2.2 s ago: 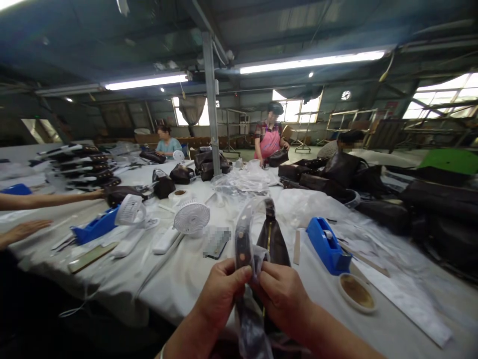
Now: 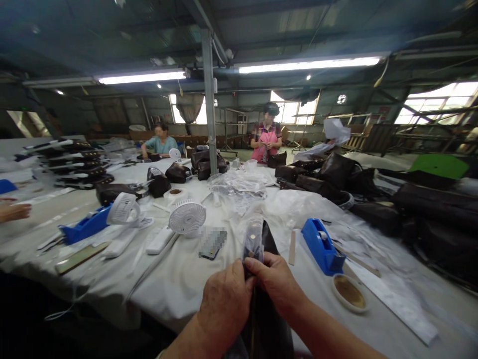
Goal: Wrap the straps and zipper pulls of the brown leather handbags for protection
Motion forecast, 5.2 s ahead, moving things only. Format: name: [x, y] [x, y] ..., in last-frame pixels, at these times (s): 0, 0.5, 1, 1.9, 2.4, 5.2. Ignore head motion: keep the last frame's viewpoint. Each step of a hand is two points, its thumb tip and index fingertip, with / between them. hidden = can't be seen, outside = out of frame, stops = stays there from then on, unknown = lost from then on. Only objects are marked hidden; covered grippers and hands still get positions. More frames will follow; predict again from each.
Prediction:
brown leather handbag with plastic-wrapped strap: [263, 284] [261, 296] [265, 293] [262, 276] [263, 287] [275, 285]
thin paper strip: [292, 247] [292, 247] hidden hidden hidden [312, 228]
left hand: [249, 277]/[247, 274] [239, 335]/outside [250, 285]/[256, 300] [255, 330]/[248, 309] [267, 304]/[269, 305] unknown
right hand: [245, 259]/[246, 266] [255, 258]/[257, 269] [258, 274]/[266, 281] unknown

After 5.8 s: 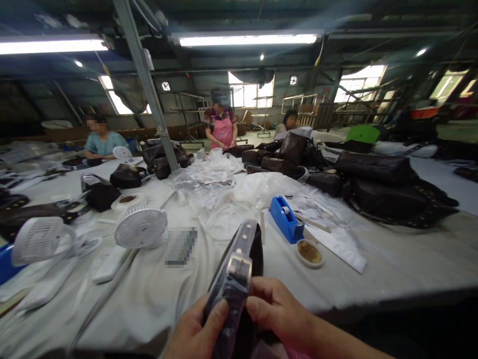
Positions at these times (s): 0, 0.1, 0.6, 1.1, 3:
brown leather handbag with plastic-wrapped strap: [239, 284] [238, 289] [232, 298] [235, 296] [241, 289]
left hand: [231, 300]/[237, 299] [231, 302]/[236, 300] [235, 329]/[234, 332] [234, 319]/[235, 330] unknown
right hand: [247, 296]/[243, 307] [236, 311]/[234, 318] [239, 289]/[245, 309] [247, 286]/[252, 316] [236, 301]/[234, 308]

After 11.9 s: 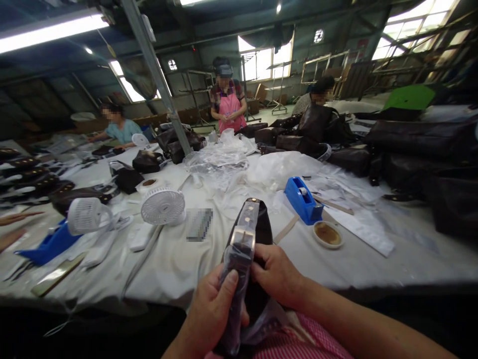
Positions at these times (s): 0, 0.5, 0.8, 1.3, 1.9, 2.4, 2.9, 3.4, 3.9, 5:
brown leather handbag with plastic-wrapped strap: [248, 261] [233, 269] [225, 273] [222, 276] [220, 289] [223, 294] [223, 294] [224, 294] [226, 287] [254, 252]
thin paper strip: [250, 254] [216, 260] [210, 264] [205, 264] [219, 282] [218, 287] [226, 285] [229, 286] [229, 273] [239, 260]
left hand: [237, 269]/[241, 282] [228, 269]/[237, 282] [222, 275]/[230, 284] [217, 271]/[225, 284] [230, 286]/[236, 305] [235, 286]/[239, 303] [237, 288]/[243, 306] [238, 295]/[248, 303] [237, 276]/[245, 288] [243, 262]/[243, 277]
right hand: [245, 263]/[243, 269] [241, 272]/[239, 272] [237, 280]/[240, 279] [246, 289]/[238, 267] [221, 289]/[227, 299] [221, 277]/[207, 275] [223, 278]/[219, 279] [230, 277]/[231, 287] [243, 297]/[233, 288] unknown

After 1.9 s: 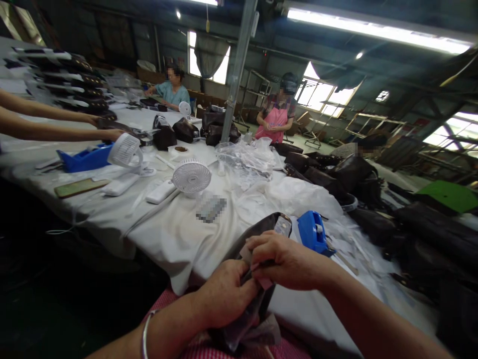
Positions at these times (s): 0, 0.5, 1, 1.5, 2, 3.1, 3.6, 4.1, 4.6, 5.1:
brown leather handbag with plastic-wrapped strap: [252, 273] [251, 279] [252, 279] [252, 280] [254, 274] [288, 258] [286, 259] [284, 260] [272, 270] [267, 273]
thin paper strip: [254, 267] [250, 271] [259, 273] [260, 276] [260, 264] [273, 258] [274, 259] [275, 259] [284, 265] [283, 270]
piece of clear tape: hidden hidden hidden hidden hidden hidden [338, 251] [333, 255] [288, 268] [284, 270]
left hand: [267, 276]/[262, 294] [267, 278]/[264, 294] [269, 280]/[269, 298] [270, 287]/[273, 299] [272, 271]/[270, 285] [282, 262]/[269, 274] unknown
right hand: [255, 274]/[260, 286] [258, 264]/[246, 256] [260, 266]/[254, 265] [262, 268]/[263, 277] [269, 291]/[260, 278] unknown

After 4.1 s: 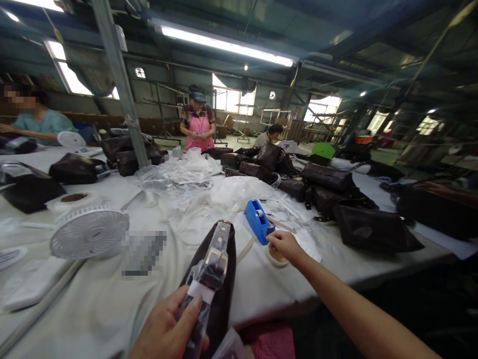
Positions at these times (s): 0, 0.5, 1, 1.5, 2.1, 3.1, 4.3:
brown leather handbag with plastic-wrapped strap: [211, 284] [199, 308] [197, 313] [197, 310] [197, 298] [193, 295] [202, 290]
thin paper strip: [201, 291] [211, 291] [213, 296] [216, 296] [216, 298] [181, 287] [185, 285]
piece of clear tape: [267, 238] [213, 294] [214, 295] hidden hidden hidden hidden
left hand: [206, 292]/[204, 309] [215, 295]/[215, 312] [214, 304]/[214, 319] [215, 312]/[218, 314] [211, 320]/[210, 314] [186, 287]/[188, 297] [192, 292]/[185, 253]
right hand: [267, 236]/[269, 242] [217, 293]/[223, 310] [213, 298]/[225, 314] [213, 293]/[230, 307] [214, 305]/[233, 317] [188, 287]/[190, 290] [211, 289]/[205, 281]

